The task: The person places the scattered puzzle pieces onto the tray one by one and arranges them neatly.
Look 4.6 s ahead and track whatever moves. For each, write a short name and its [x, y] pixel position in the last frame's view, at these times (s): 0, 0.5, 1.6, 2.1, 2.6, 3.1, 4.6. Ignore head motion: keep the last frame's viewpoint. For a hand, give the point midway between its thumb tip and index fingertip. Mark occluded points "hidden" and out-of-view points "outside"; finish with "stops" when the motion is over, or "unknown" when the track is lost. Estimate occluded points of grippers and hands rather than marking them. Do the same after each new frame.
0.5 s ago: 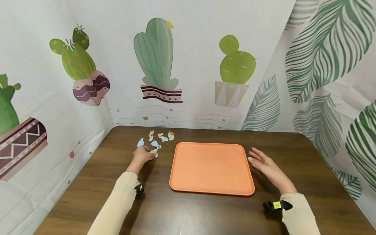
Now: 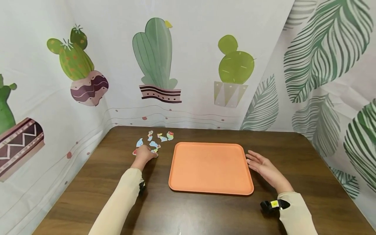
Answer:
blue and yellow puzzle piece: [154, 151] [155, 150] [169, 142] [191, 138] [214, 141] [228, 145] [236, 152]
left hand: [153, 156] [155, 153] [169, 141] [191, 137] [214, 140] [228, 144] [236, 152]

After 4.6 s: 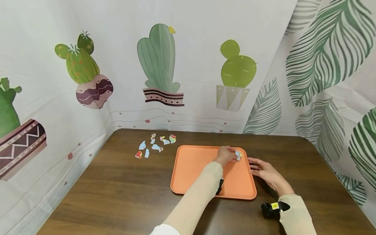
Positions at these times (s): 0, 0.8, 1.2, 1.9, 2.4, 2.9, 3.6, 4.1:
left hand: [238, 155] [235, 147] [221, 138] [179, 130] [162, 138] [157, 147] [158, 147] [161, 142]

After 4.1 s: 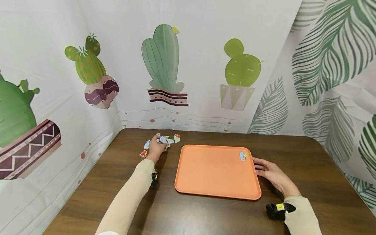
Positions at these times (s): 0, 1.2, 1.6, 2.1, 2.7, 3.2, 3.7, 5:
blue puzzle piece with pink tip: [164, 141] [207, 140] [220, 146] [229, 152] [232, 154] stops
left hand: [165, 141] [208, 138] [220, 143] [229, 151] [232, 154] [234, 154] [234, 155] [182, 135]

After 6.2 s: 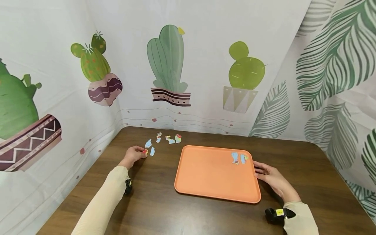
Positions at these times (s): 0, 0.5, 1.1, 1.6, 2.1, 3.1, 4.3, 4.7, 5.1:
red puzzle piece: [145, 153] [147, 152] [154, 149] [171, 142] [192, 139] [224, 151] [228, 157] stops
left hand: [145, 155] [147, 155] [154, 149] [171, 143] [191, 140] [224, 151] [228, 156] [228, 155] [220, 147]

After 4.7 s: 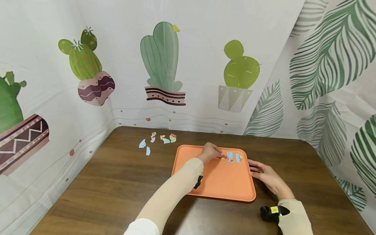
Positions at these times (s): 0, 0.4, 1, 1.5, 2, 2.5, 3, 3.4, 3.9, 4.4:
narrow light blue puzzle piece: [148, 151] [148, 151] [148, 151] [148, 151] [148, 151] [149, 150] [157, 146] [177, 141] [197, 140] [210, 147]
left hand: [223, 155] [215, 146] [170, 138] [147, 146] [148, 151] [149, 150] [157, 144] [176, 139] [197, 138] [210, 145]

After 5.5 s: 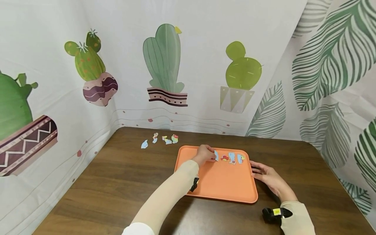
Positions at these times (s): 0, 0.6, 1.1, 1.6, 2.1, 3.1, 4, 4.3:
left hand: [217, 155] [216, 154] [200, 142] [170, 135] [145, 137] [147, 144] stops

